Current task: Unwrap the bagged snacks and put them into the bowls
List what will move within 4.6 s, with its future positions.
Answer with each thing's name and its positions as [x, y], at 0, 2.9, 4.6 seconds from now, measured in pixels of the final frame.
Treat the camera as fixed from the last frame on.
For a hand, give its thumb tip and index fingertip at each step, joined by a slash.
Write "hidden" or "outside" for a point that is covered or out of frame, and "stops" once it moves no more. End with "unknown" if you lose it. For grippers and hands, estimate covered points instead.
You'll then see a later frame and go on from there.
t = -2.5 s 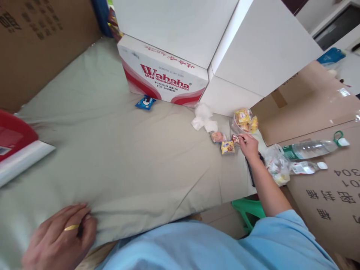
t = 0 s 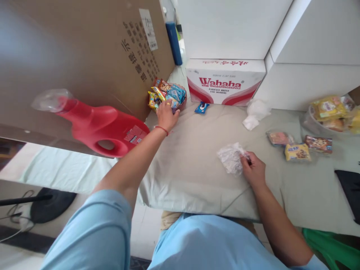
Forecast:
clear plastic wrap sheet: [232, 158] [222, 174] [222, 174]
pink plastic bowl: [169, 101] [256, 192] [278, 117]
pile of assorted snack packets: [167, 94] [214, 115] [214, 115]
left hand: [180, 109]/[175, 109] [205, 161]/[209, 155] [209, 193]/[216, 187]
right hand: [241, 156]/[241, 156] [319, 241]/[307, 223] [301, 157]/[298, 163]

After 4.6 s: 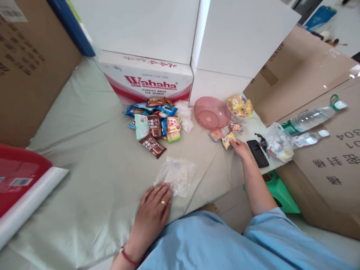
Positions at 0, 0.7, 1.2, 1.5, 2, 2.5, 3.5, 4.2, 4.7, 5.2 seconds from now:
yellow snack packet: [228, 140] [212, 110] [200, 113] stops
pink snack packet: [218, 134] [218, 134] [218, 134] [218, 134] [215, 137] [227, 106] [209, 124] stops
red-brown patterned snack packet: [236, 127] [236, 127] [236, 127] [236, 127] [236, 127] [236, 127] [236, 127] hidden hidden [208, 113]
right hand: [230, 140]/[230, 144] [211, 105]/[210, 106] [230, 110]/[225, 115] [231, 135]/[228, 143] [222, 134]/[225, 135] [229, 106]/[224, 103] [203, 114]/[198, 113] unknown

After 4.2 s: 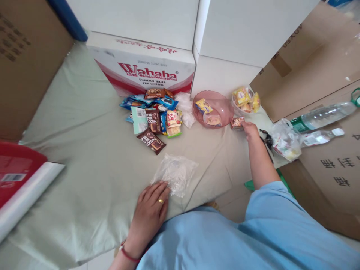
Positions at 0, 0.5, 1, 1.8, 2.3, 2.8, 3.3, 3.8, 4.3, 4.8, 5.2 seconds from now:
clear plastic wrap sheet: [177, 174] [177, 174] [177, 174] [177, 173] [185, 198] [178, 192] [159, 182] [147, 183] [173, 169] [183, 166] [187, 162]
left hand: [165, 197]/[172, 189] [165, 196]/[172, 189] [165, 196]/[172, 189] [167, 193]/[171, 191] [180, 215]/[168, 193] [170, 199]/[175, 199] [137, 194]/[145, 193] [137, 195]/[144, 191] [141, 199]/[138, 190] [152, 185]/[151, 186] [150, 189]/[150, 186]

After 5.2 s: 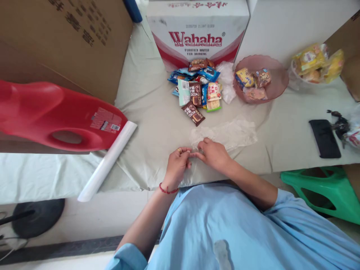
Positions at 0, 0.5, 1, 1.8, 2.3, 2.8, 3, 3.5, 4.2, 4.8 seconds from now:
clear plastic wrap sheet: [224, 136] [221, 137] [216, 145] [193, 152] [199, 153] [197, 151] [199, 152] [200, 153] [192, 153] [192, 153]
brown cocoa snack packets: [193, 113] [193, 113] [193, 113] [193, 113] [193, 113] [193, 113] [193, 113] [193, 113] [191, 113] [195, 99]
left hand: [191, 152]/[190, 151] [198, 144]/[194, 146] [198, 152]/[197, 152] [139, 173]/[138, 166] [189, 152]/[187, 138] [186, 150]/[181, 136] [186, 152]/[181, 137] [183, 152]/[177, 137] [181, 155]/[175, 140] [181, 155]/[176, 140]
right hand: [195, 154]/[199, 151] [211, 160]/[209, 162] [218, 147]/[207, 135] [237, 165]/[232, 168] [213, 142]/[212, 142] [218, 153]/[212, 145] [225, 161]/[220, 149] [211, 145]/[206, 134] [194, 119]/[198, 114] [196, 102]/[201, 98]

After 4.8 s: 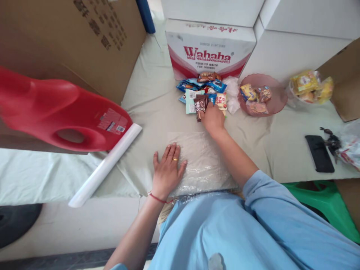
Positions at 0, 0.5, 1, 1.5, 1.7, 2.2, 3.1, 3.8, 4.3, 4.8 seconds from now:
clear plastic wrap sheet: [201, 163] [201, 163] [201, 163] [201, 163] [201, 163] [201, 163] [202, 157] [201, 148] stops
brown cocoa snack packets: [201, 107] [207, 117] [206, 154] [205, 156] [206, 156] [204, 152] [202, 154] stops
left hand: [184, 161]/[180, 146] [185, 159]/[180, 145] [181, 156]/[179, 143] [181, 157]/[178, 143] [181, 157]/[179, 143] [181, 157]/[179, 143] [177, 184]/[179, 181] [170, 149]/[170, 152] [167, 163]/[170, 159] [192, 150]/[191, 144]
right hand: [202, 110]/[207, 106] [207, 126]/[208, 122] [208, 165]/[205, 155] [211, 163]/[204, 152] [212, 163]/[205, 152] [211, 159]/[203, 146] [232, 177]/[227, 178] [227, 136]/[223, 135] [196, 155]/[189, 150] [205, 135]/[199, 134]

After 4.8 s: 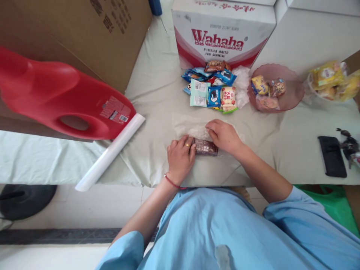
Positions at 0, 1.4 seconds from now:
brown cocoa snack packets: [205, 147] [197, 146]
left hand: [194, 144]/[194, 138] [187, 136]/[180, 130]
right hand: [209, 129]/[203, 128] [199, 154]/[191, 152]

